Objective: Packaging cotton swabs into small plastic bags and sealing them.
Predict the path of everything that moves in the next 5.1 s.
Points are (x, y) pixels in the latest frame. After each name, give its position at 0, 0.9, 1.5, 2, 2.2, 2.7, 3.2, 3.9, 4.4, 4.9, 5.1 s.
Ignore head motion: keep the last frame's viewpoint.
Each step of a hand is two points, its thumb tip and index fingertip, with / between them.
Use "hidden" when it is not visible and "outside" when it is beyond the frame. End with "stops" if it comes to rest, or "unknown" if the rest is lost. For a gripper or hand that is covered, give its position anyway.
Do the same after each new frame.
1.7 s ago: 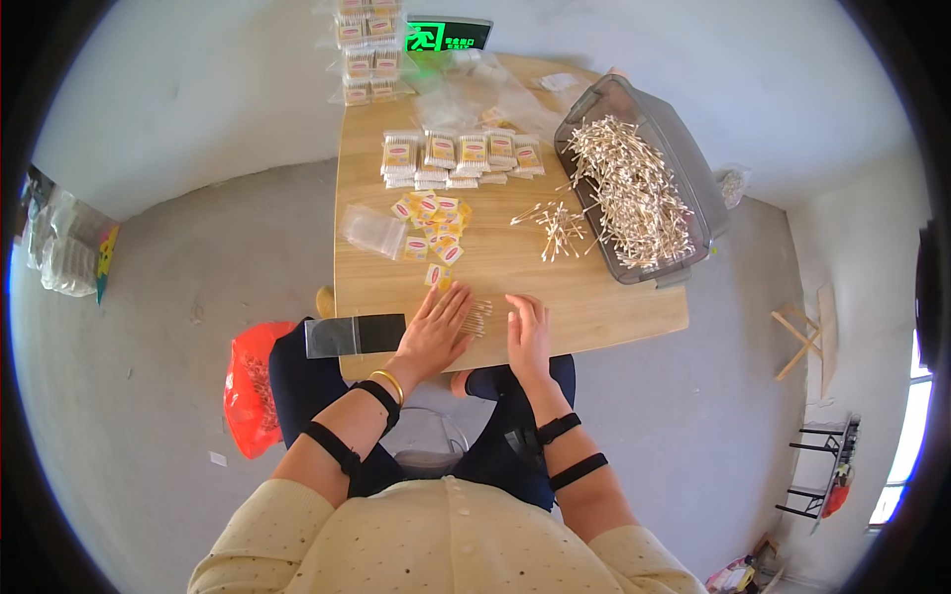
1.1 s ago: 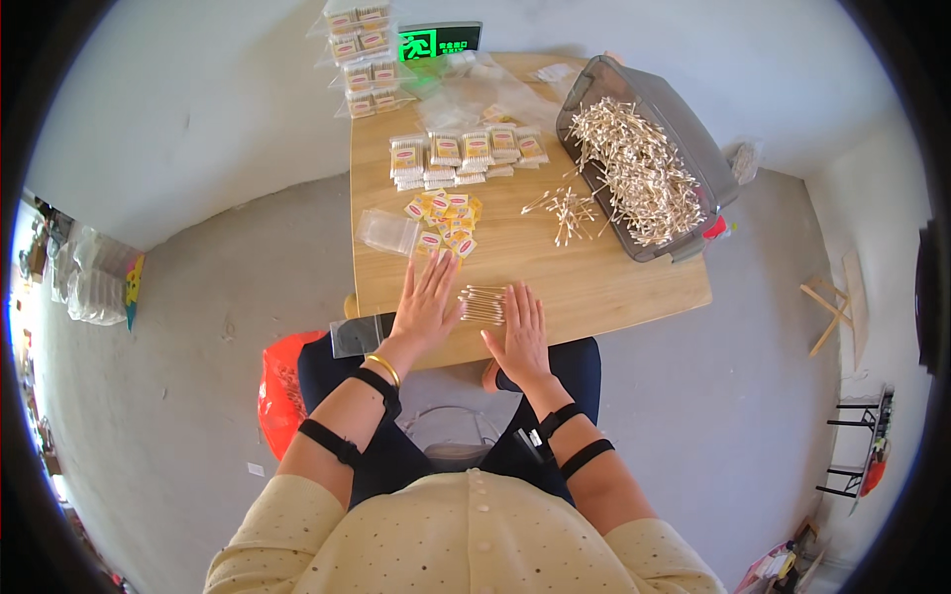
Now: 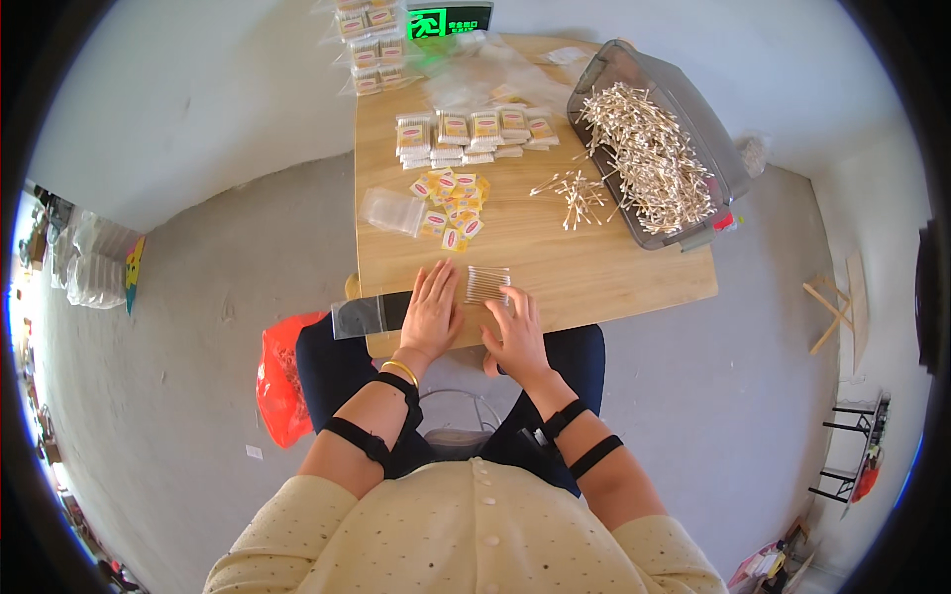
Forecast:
single cotton swab: hidden hidden hidden hidden (481, 297) (446, 343) (423, 361) (415, 369) (391, 381) (308, 383) (272, 395)
left hand: (455, 307)/(454, 268) (460, 310)/(459, 270) (463, 317)/(474, 294) (462, 311)/(467, 290) (468, 309)/(458, 289) (440, 349)/(437, 340) (415, 363)/(414, 353) (402, 370)/(395, 373) (391, 388)/(383, 387) (306, 397)/(299, 395) (275, 401)/(270, 395)
right hand: (485, 328)/(489, 300) (488, 322)/(487, 296) (491, 294)/(493, 290) (491, 288)/(492, 285) (486, 299)/(488, 296) (459, 360)/(459, 353) (440, 370)/(449, 364) (433, 378)/(442, 374) (406, 381)/(413, 376) (365, 388)/(367, 376) (408, 373)/(410, 363)

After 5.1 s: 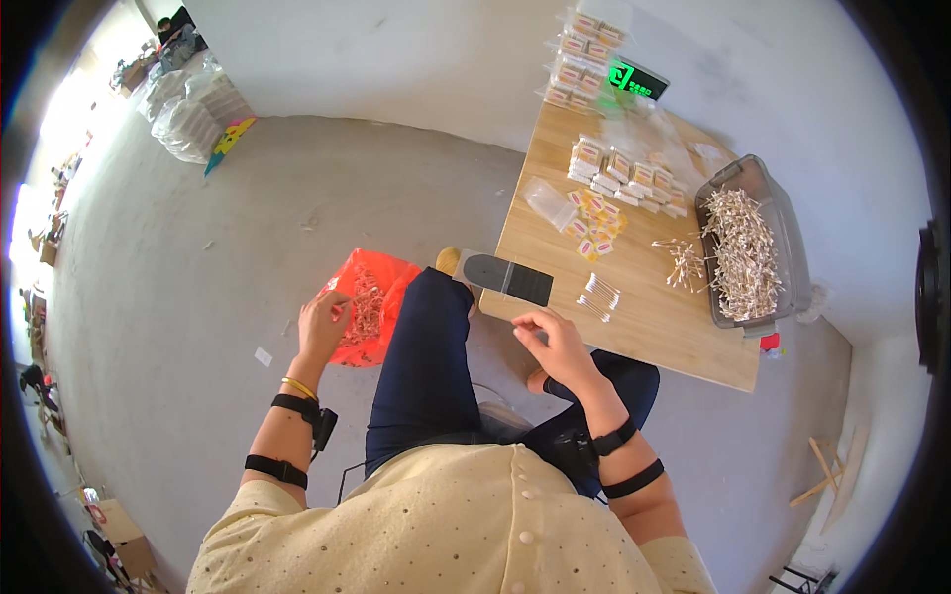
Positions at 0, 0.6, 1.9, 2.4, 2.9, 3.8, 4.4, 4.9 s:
single cotton swab: hidden hidden hidden hidden hidden (662, 244) (596, 292) hidden
left hand: (351, 308)/(348, 301) (521, 288)/(530, 288) (548, 286)/(553, 279) stops
right hand: (516, 333)/(518, 326) (590, 327)/(596, 314) (595, 311)/(597, 298) (598, 308)/(600, 297) (600, 303)/(603, 292) (656, 249)/(657, 246) (604, 306)/(603, 294) (606, 309)/(601, 297)

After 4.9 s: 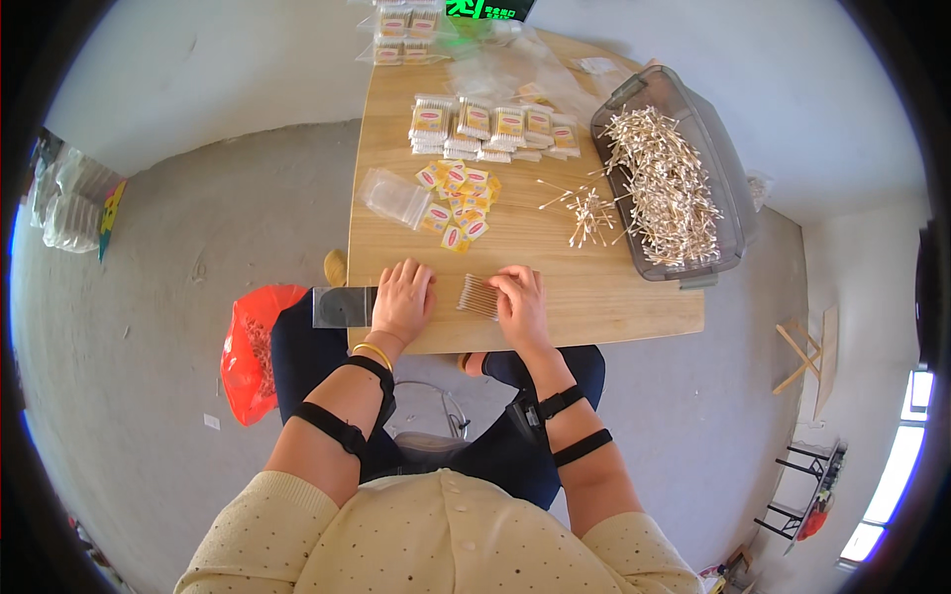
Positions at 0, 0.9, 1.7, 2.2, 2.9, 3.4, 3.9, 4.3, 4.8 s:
yellow paper label: hidden hidden hidden hidden hidden hidden hidden (450, 215) (450, 255)
left hand: (428, 289)/(428, 281) (427, 289)/(428, 281) (427, 289)/(429, 281) (427, 290)/(429, 281) (427, 287)/(429, 277) (481, 318)/(462, 264) (451, 297)/(436, 254) (458, 224)/(450, 211) (450, 256)/(442, 257)
right hand: (501, 294)/(491, 284) (498, 301)/(487, 293) (497, 308)/(486, 301) (496, 311)/(485, 306) (495, 312)/(496, 286) (466, 319)/(502, 275) (459, 314)/(497, 273) unknown

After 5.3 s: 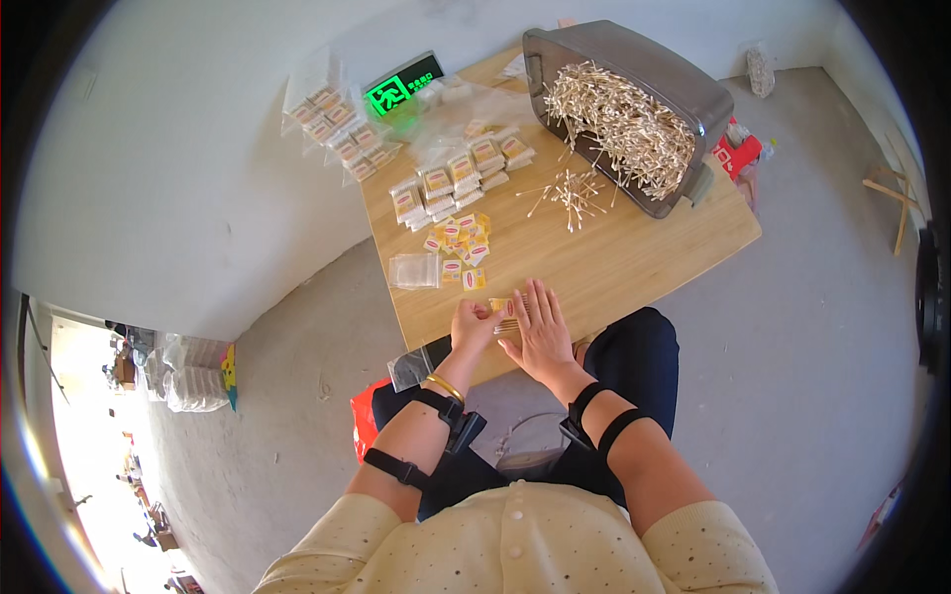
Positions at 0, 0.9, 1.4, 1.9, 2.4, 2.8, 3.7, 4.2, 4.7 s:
bunch of cotton swabs: (510, 316) (511, 316) (460, 345) (446, 351) (427, 361) (419, 364) stops
yellow paper label: (501, 307) (507, 310) (457, 340) (440, 349) (423, 359) (418, 362) stops
bunch of cotton swabs: hidden hidden hidden hidden hidden hidden (594, 208) (554, 271) (530, 300)
left hand: (500, 312)/(482, 308) (461, 334)/(451, 324) (442, 358)/(431, 359) (434, 358)/(431, 361) (427, 364)/(403, 356) (439, 364)/(419, 354) (485, 360)/(464, 332) (509, 361)/(492, 328) (534, 330)/(509, 277)
right hand: (502, 341)/(519, 292) (505, 339)/(516, 292) (464, 362)/(463, 318) (455, 367)/(447, 331) (449, 374)/(452, 325) (441, 386)/(441, 332) (575, 222)/(602, 200) (561, 282)/(568, 278) (537, 306)/(536, 284)

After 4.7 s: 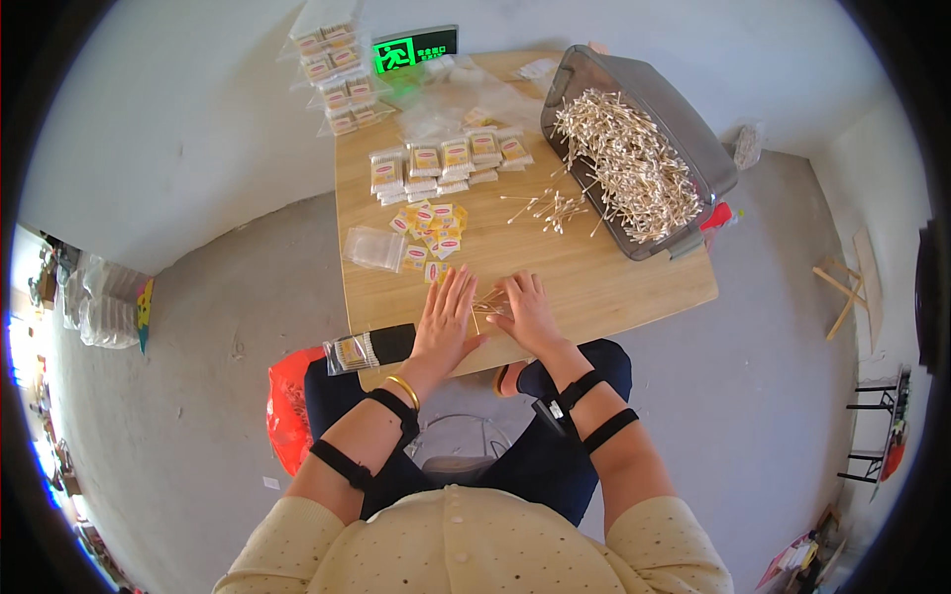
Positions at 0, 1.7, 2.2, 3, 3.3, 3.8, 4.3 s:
left hand: (485, 336)/(473, 277) (505, 312)/(481, 262) (471, 331)/(447, 281) (494, 328)/(479, 279) (497, 334)/(479, 283) (490, 335)/(470, 285) (472, 327)/(457, 286)
right hand: (492, 312)/(497, 290) (517, 306)/(518, 293) (512, 302)/(513, 283) (532, 291)/(534, 270) (528, 294)/(530, 273) (528, 294)/(529, 275) (535, 221)/(533, 200)

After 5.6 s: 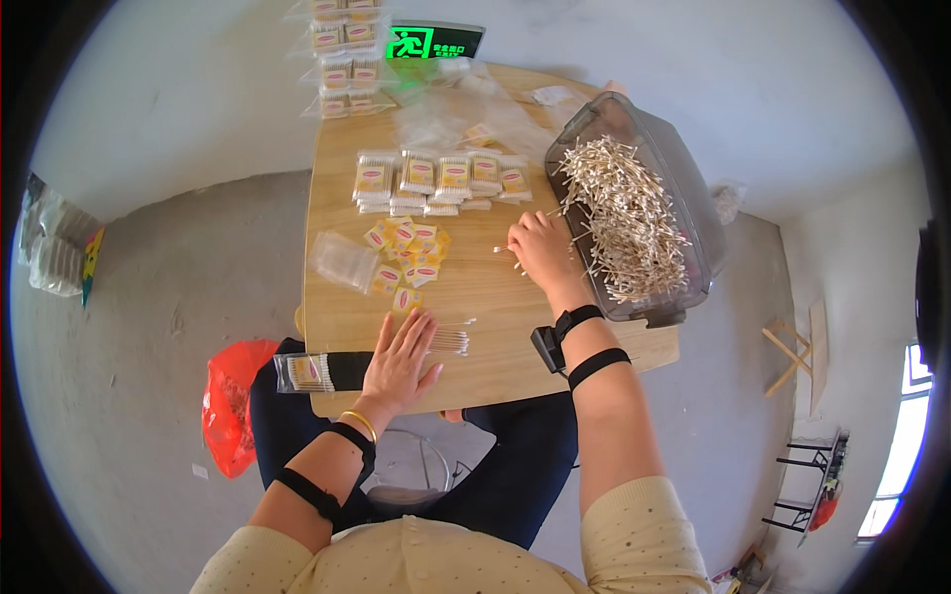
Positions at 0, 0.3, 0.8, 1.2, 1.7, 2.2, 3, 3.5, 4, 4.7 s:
single cotton swab: (514, 248) (460, 298) hidden hidden hidden hidden hidden hidden hidden hidden
left hand: (439, 366)/(432, 319) (440, 366)/(430, 317) (443, 366)/(438, 320) (444, 367)/(443, 324) (441, 363)/(434, 315) (437, 361)/(410, 309) (393, 360)/(395, 321) stops
right hand: (511, 248)/(514, 246) (460, 297)/(464, 294) (459, 338)/(466, 307) (453, 357)/(464, 315) (465, 363)/(488, 324) (429, 355)/(451, 309) (441, 376)/(440, 355) (439, 368)/(436, 347) (441, 363)/(438, 343) (441, 351)/(439, 333)

